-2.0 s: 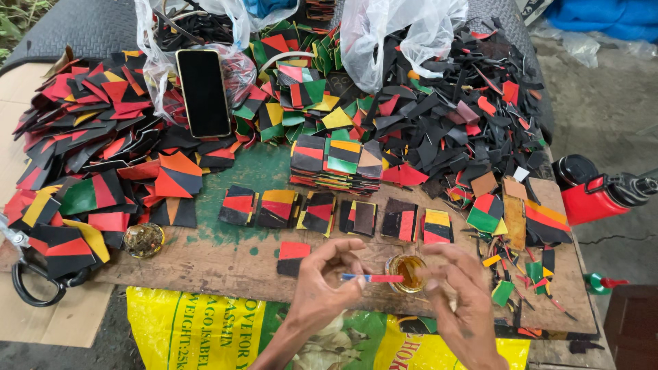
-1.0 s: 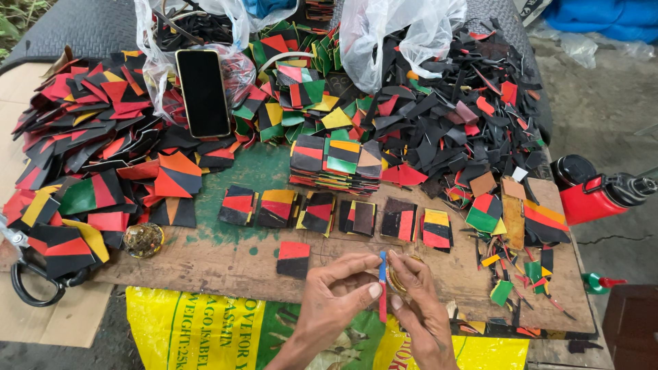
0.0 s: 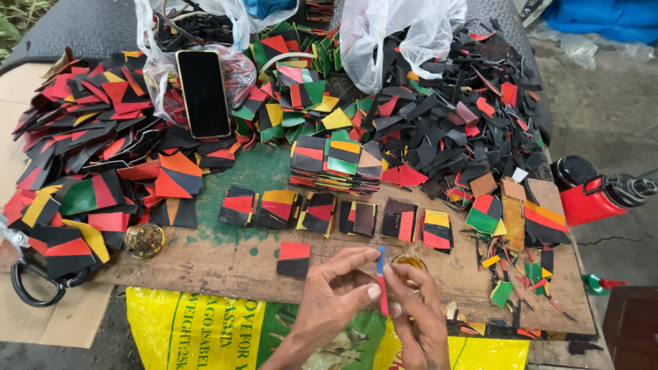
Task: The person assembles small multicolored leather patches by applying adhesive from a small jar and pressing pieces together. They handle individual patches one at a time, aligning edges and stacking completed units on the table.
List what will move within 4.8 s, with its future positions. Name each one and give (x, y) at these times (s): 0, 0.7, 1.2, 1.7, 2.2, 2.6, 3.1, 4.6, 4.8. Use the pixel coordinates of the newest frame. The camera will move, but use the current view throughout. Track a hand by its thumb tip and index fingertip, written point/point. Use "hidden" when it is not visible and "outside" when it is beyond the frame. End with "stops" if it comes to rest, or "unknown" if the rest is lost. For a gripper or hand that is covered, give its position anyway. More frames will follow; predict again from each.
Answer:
narrow red and blue leather strip: (382, 281) (376, 271) (373, 268) (377, 272) (390, 279) (365, 296) (309, 258) stops
left hand: (377, 288)/(378, 255) (373, 281)/(368, 246) (368, 279)/(357, 246) (375, 284)/(362, 247) (355, 269)/(341, 243) (346, 299)/(365, 275) (306, 260)/(291, 251) (308, 255)/(303, 251) (327, 201)/(320, 185)
right hand: (396, 306)/(388, 272) (400, 307)/(392, 278) (378, 308)/(389, 284) (383, 301)/(395, 284) (402, 297)/(411, 281) (383, 308)/(384, 293) (365, 295)/(373, 258) (435, 295)/(415, 281) (442, 297)/(429, 289)

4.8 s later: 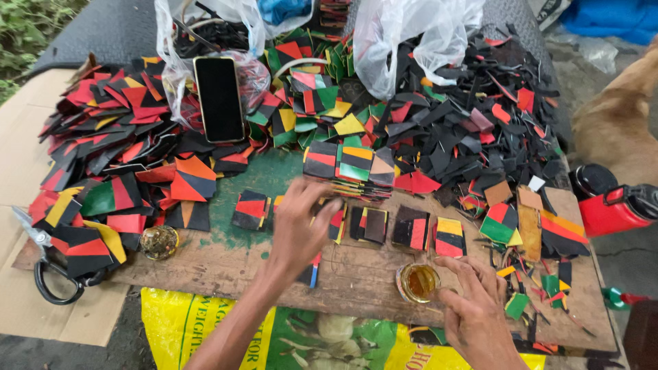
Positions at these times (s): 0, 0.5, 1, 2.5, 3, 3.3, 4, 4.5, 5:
yellow, black and green leather patch: (356, 163) (361, 162) (363, 179) (384, 307) (384, 313) (382, 312) (374, 304) (373, 301) (369, 294)
left hand: (335, 206)/(328, 190) (352, 178)/(355, 146) (346, 178)/(342, 169) (389, 319)/(391, 301) (388, 326)/(389, 305) (388, 325)/(389, 306) (379, 315)/(382, 293) (379, 310)/(380, 289) (375, 304)/(377, 283)
right hand: (451, 305)/(437, 297) (451, 303)/(437, 296) (450, 302)/(436, 295) (415, 314)/(413, 285) (411, 314)/(405, 287) (412, 319)/(405, 289) (410, 322)/(400, 296) (402, 326)/(398, 297) (406, 336)/(402, 307)

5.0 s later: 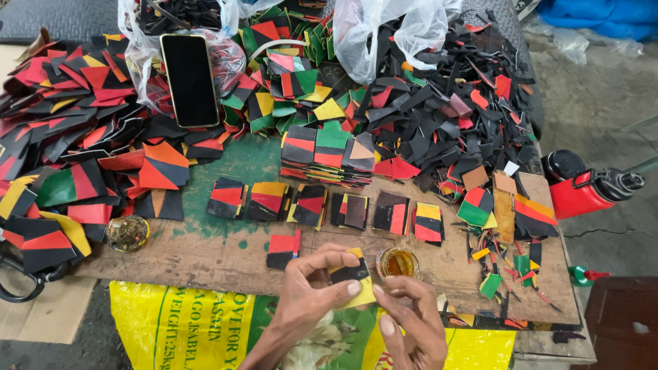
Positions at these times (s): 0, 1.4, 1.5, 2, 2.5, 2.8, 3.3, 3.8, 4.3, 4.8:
yellow, black and green leather patch: (352, 279) (347, 269) (347, 264) (367, 267) (363, 315) (360, 287) (358, 286) (356, 282) (351, 273) (344, 265)
left hand: (357, 288)/(359, 268) (350, 274)/(348, 250) (350, 274)/(347, 251) (359, 270)/(358, 259) (355, 325)/(370, 323) (356, 299)/(362, 271) (361, 298)/(364, 266) (360, 294)/(360, 260) (355, 286)/(353, 254) (350, 276)/(343, 243)
right hand: (387, 318)/(383, 291) (429, 290)/(415, 279) (430, 288)/(415, 278) (381, 294)/(408, 255) (380, 322)/(392, 244) (388, 298)/(396, 262) (387, 301)/(385, 267) (384, 303)/(383, 266) (377, 309)/(378, 277) (370, 309)/(377, 279)

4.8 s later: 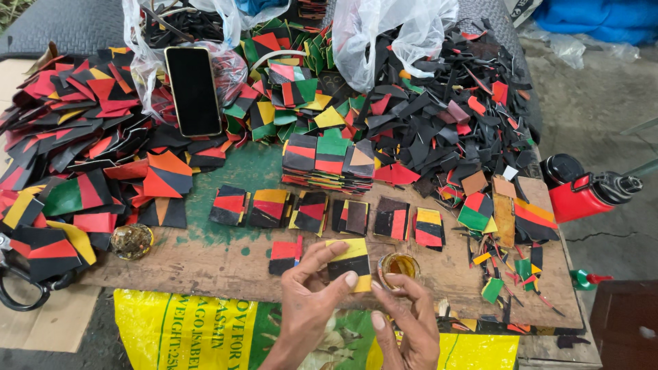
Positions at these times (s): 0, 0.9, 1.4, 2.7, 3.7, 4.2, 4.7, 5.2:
yellow, black and green leather patch: (349, 266) (356, 266) (359, 272) (286, 258) stops
tan and black leather patch: (360, 158) (360, 158) (360, 158) (360, 158) (360, 158) (360, 158) (369, 155) (373, 158)
left hand: (355, 277)/(347, 245) (360, 275)/(358, 247) (364, 282)/(360, 249) (291, 264)/(292, 244) (293, 237)/(294, 228) (366, 166)/(365, 135) (362, 168)/(366, 137) (371, 168)/(365, 153)
right hand: (375, 310)/(381, 280) (432, 292)/(421, 282) (385, 300)/(381, 251) (422, 301)/(416, 274) (438, 294)/(416, 279) (439, 296)/(418, 283) (438, 291)/(422, 284) (439, 302)/(420, 279)

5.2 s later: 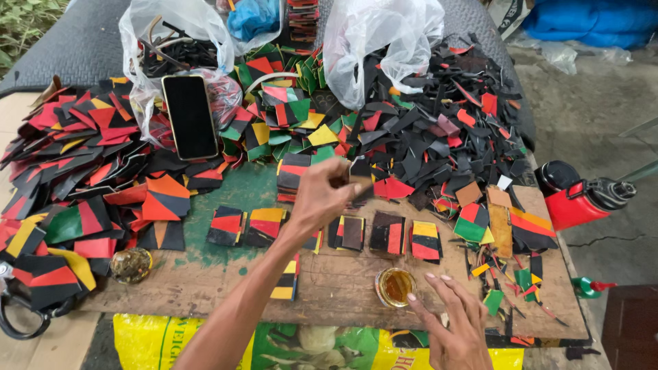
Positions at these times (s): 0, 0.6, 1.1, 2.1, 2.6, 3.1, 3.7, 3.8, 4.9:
tan and black leather patch: (359, 177) (350, 280) (351, 296) (348, 288) (341, 283) (340, 283) (253, 264) (263, 272) (274, 282)
left hand: (358, 187)/(352, 172) (338, 292)/(343, 282) (352, 311)/(355, 279) (353, 308)/(351, 268) (346, 301)/(342, 263) (346, 299)/(340, 262) (258, 274)/(258, 248) (263, 279)/(266, 256) (275, 220)/(271, 201)
right hand: (431, 321)/(411, 298) (423, 323)/(419, 303) (375, 319)/(375, 281) (370, 329)/(372, 288) (367, 338)/(365, 304) (372, 340)/(366, 312) (420, 313)/(400, 298) (421, 314)/(400, 300) (426, 307)/(417, 302)

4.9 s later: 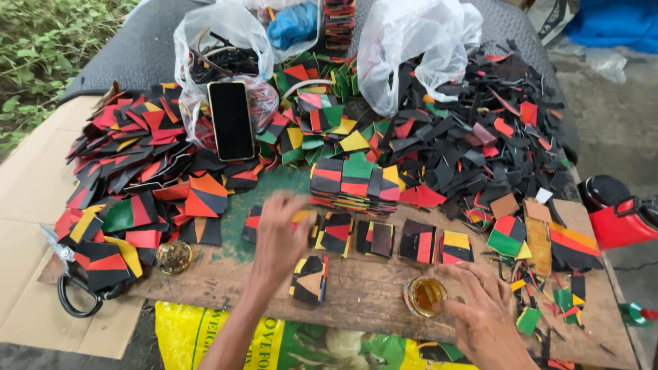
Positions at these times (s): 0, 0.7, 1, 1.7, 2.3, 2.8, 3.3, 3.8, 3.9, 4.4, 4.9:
black leather patch with red wedge: (327, 176) (331, 172) (332, 171) (346, 257) (376, 304) (378, 308) (380, 311) (367, 298) (372, 303) (362, 292) (376, 306)
left hand: (308, 220)/(306, 200) (325, 184)/(328, 149) (326, 182)/(331, 153) (331, 274)/(341, 243) (382, 312)/(384, 280) (388, 319)/(387, 282) (390, 322)/(390, 286) (379, 309)/(375, 272) (382, 312)/(379, 276) (377, 306)/(371, 265) (389, 323)/(385, 280)
right hand: (459, 316)/(449, 310) (465, 321)/(446, 308) (463, 324)/(444, 307) (479, 334)/(462, 316) (413, 318)/(415, 284) (411, 322)/(410, 288) (416, 324)/(410, 281) (399, 342)/(401, 304) (401, 341)/(404, 300) (398, 346)/(393, 315) (415, 323)/(410, 279)

